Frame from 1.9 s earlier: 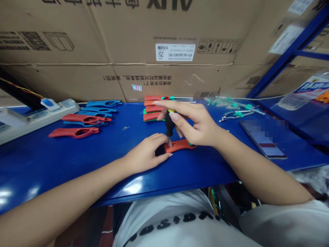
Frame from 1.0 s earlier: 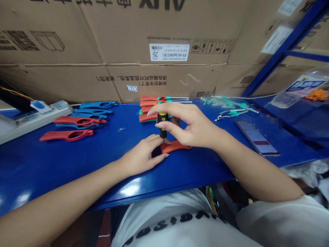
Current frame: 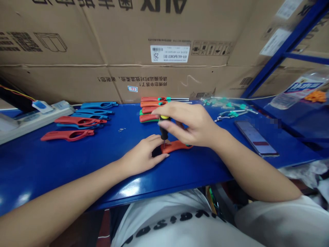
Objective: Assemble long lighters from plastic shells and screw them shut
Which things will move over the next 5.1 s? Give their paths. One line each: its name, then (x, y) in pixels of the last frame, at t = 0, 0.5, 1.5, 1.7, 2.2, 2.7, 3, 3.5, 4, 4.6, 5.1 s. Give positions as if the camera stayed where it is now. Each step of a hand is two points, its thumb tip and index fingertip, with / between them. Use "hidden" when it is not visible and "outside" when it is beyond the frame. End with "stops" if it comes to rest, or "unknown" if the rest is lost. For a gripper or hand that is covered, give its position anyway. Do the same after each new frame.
black and yellow screwdriver: (164, 128) (164, 125) (159, 127) (160, 128) (163, 128) (162, 127) (157, 130) (213, 91) (211, 110) (206, 109) hidden
red long lighter: (176, 146) (174, 146) (168, 147) (169, 147) (170, 148) (174, 146) (170, 149) (176, 144) (170, 116) (163, 94) (163, 95)
left hand: (168, 155)/(172, 145) (168, 154)/(170, 147) (168, 154)/(172, 146) (168, 154)/(171, 147) (168, 154)/(173, 146) (168, 154)/(171, 146) (168, 155)/(169, 149) (159, 150)/(165, 138) (152, 120)/(157, 117) (148, 97)/(152, 95) (149, 96)/(150, 98)
right hand: (162, 126)/(151, 119) (165, 120)/(146, 117) (162, 125)/(141, 116) (155, 129)/(144, 121) (153, 131)/(148, 123) (161, 122)/(155, 123) (149, 130)/(148, 123) (209, 93)/(207, 92) (216, 120)/(208, 112) (213, 122)/(205, 108) (211, 121)/(205, 109)

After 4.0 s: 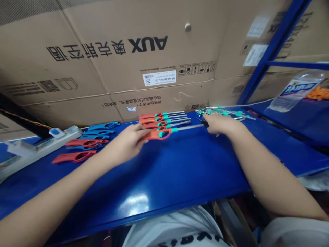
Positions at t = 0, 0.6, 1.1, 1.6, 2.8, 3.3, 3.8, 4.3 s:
red long lighter: (159, 134) (156, 113) (156, 113) (157, 114) (155, 114) stops
blue lighter shell half: (104, 126) (104, 126) (104, 126) (104, 126) (104, 126) (104, 126) (113, 118) (123, 111)
left hand: (147, 138)/(153, 134) (145, 115)/(149, 113) (146, 115)/(148, 116) (147, 115)/(146, 115) (144, 110)/(143, 109) unknown
right hand: (211, 131)/(204, 123) (208, 133)/(200, 120) (206, 132)/(200, 120) (204, 132)/(199, 122) (198, 126)/(198, 123) (188, 119)/(179, 110) (181, 128)/(172, 125) (178, 129)/(168, 125)

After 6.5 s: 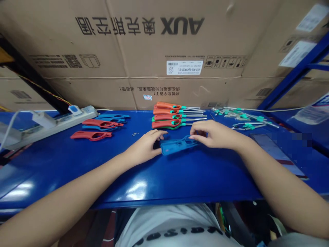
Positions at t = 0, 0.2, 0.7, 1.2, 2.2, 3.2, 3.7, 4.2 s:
blue lighter shell half: (178, 147) (182, 158) (181, 157) (181, 157) (183, 155) (183, 155) (183, 155) (186, 154)
metal nozzle tube with wires and green tip: hidden hidden (248, 125) (248, 125) (248, 125) (242, 125) (240, 125) hidden
left hand: (167, 149)/(169, 133) (153, 147)/(158, 123) (112, 130)/(113, 117) (124, 123)/(123, 111) (167, 107)/(165, 106) (164, 106)/(161, 107) (169, 112)/(167, 110) (186, 148)/(187, 143)
right hand: (191, 138)/(194, 140) (194, 149)/(198, 150) (195, 149)/(200, 149) (194, 149)/(199, 149) (194, 122)/(193, 122) (214, 114)/(215, 109) (238, 121)/(239, 118) unknown

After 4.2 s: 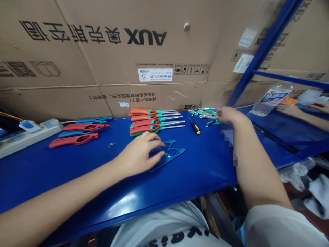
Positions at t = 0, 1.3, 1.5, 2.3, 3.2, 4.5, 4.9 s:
blue lighter shell half: (167, 157) (157, 155) (157, 154) (157, 154) (161, 155) stops
metal nozzle tube with wires and green tip: hidden (157, 131) (155, 134) (160, 143) (171, 153) stops
left hand: (163, 152)/(165, 147) (148, 160)/(151, 154) (148, 152)/(146, 148) (145, 147)/(146, 145) (152, 157)/(155, 156) (152, 154)/(153, 154) (152, 154)/(153, 154)

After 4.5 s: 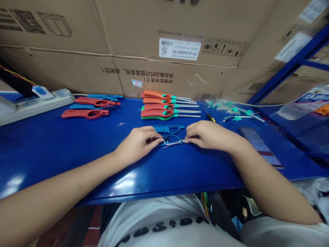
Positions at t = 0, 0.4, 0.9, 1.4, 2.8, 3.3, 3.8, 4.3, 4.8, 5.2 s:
left hand: (163, 140)/(164, 140) (164, 139)/(164, 140) (164, 138)/(164, 139) (162, 136)/(162, 138) (160, 138)/(161, 139) (161, 147)/(159, 141) (164, 147)/(167, 137) (165, 149)/(168, 143) (162, 147)/(168, 141) (162, 147)/(169, 141)
right hand: (189, 140)/(187, 144) (188, 141)/(188, 144) (186, 142)/(187, 144) (174, 146)/(171, 141) (176, 142)/(175, 142) (173, 143)/(176, 143) (173, 139)/(173, 139) (174, 139)/(173, 143) (172, 141)/(171, 142) (171, 139)/(171, 142)

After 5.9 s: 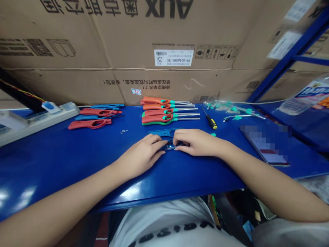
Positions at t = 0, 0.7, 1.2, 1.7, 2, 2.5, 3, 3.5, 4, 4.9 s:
metal nozzle tube with wires and green tip: (190, 141) (189, 142) (190, 142) (190, 142) (187, 143) (185, 144) (190, 142) (196, 140) stops
left hand: (164, 152)/(170, 144) (164, 152)/(169, 149) (164, 152)/(169, 149) (164, 152)/(170, 149) (164, 152)/(170, 150) (162, 154)/(170, 150) (163, 151)/(171, 150) (162, 151)/(171, 148) (162, 150)/(172, 145) (163, 151)/(167, 151)
right hand: (177, 148)/(176, 148) (177, 149)/(175, 148) (178, 148)/(177, 148) (178, 147)/(178, 146) (181, 144)/(178, 147) (178, 145)/(179, 146) (179, 146)/(176, 142) (218, 113)/(223, 106) unknown

